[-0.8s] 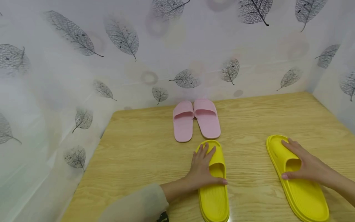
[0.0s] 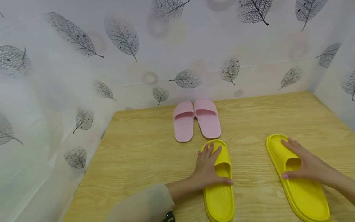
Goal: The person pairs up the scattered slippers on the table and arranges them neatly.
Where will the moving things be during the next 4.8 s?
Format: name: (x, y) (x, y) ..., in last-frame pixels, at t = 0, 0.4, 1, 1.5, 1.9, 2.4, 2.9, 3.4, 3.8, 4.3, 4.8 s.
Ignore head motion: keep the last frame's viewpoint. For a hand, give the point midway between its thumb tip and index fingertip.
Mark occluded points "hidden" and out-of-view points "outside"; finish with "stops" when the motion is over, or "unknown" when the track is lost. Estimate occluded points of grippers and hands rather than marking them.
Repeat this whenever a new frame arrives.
yellow slipper: (217, 180) (221, 179) (225, 179) (228, 178) hidden hidden hidden (240, 172) hidden hidden hidden
yellow slipper: (297, 177) (297, 177) (296, 175) (295, 175) (294, 174) (293, 174) (292, 173) (290, 172) (289, 171) (288, 169) (284, 166)
right hand: (284, 157) (283, 157) (281, 156) (281, 154) (280, 154) (280, 153) (278, 152) (277, 152) (276, 150) (274, 149) (271, 147)

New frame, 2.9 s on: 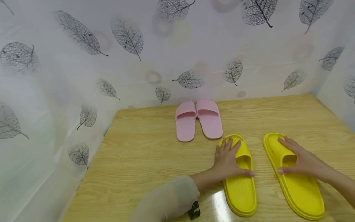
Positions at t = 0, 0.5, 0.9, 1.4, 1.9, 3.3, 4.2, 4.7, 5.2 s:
yellow slipper: hidden (240, 172) hidden hidden hidden (247, 165) (248, 164) hidden hidden
yellow slipper: (293, 175) (291, 173) (290, 173) (288, 170) (285, 167) (280, 162) (279, 160) (278, 158) (277, 157)
right hand: (279, 153) (278, 153) (277, 152) (275, 150) (272, 148) (267, 144) (266, 142) unknown

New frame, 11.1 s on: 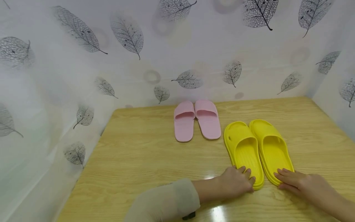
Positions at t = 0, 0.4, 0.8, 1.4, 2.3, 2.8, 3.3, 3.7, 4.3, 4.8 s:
yellow slipper: (244, 154) (244, 154) (244, 152) (243, 148) (242, 144) (241, 142) (241, 139) stops
yellow slipper: (272, 152) (271, 150) (271, 149) (270, 146) (268, 142) (267, 140) (267, 138) (267, 137) stops
left hand: (255, 186) (254, 185) (254, 182) (252, 178) (251, 173) (251, 169) (251, 167) (252, 164) (251, 164) (249, 162)
right hand: (275, 184) (275, 183) (275, 181) (274, 176) (273, 171) (272, 168) (272, 165) (272, 162) stops

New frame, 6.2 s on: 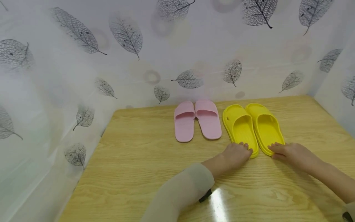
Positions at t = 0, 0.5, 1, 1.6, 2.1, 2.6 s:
yellow slipper: (240, 131) (240, 128) (239, 127) (239, 125) (237, 122) (237, 121)
yellow slipper: (265, 129) (265, 127) (265, 125) (264, 123) (263, 121) (262, 120)
left hand: (249, 154) (249, 152) (248, 150) (248, 147) (246, 145) (244, 141)
right hand: (272, 154) (271, 151) (270, 148) (270, 146) (269, 143) (268, 141)

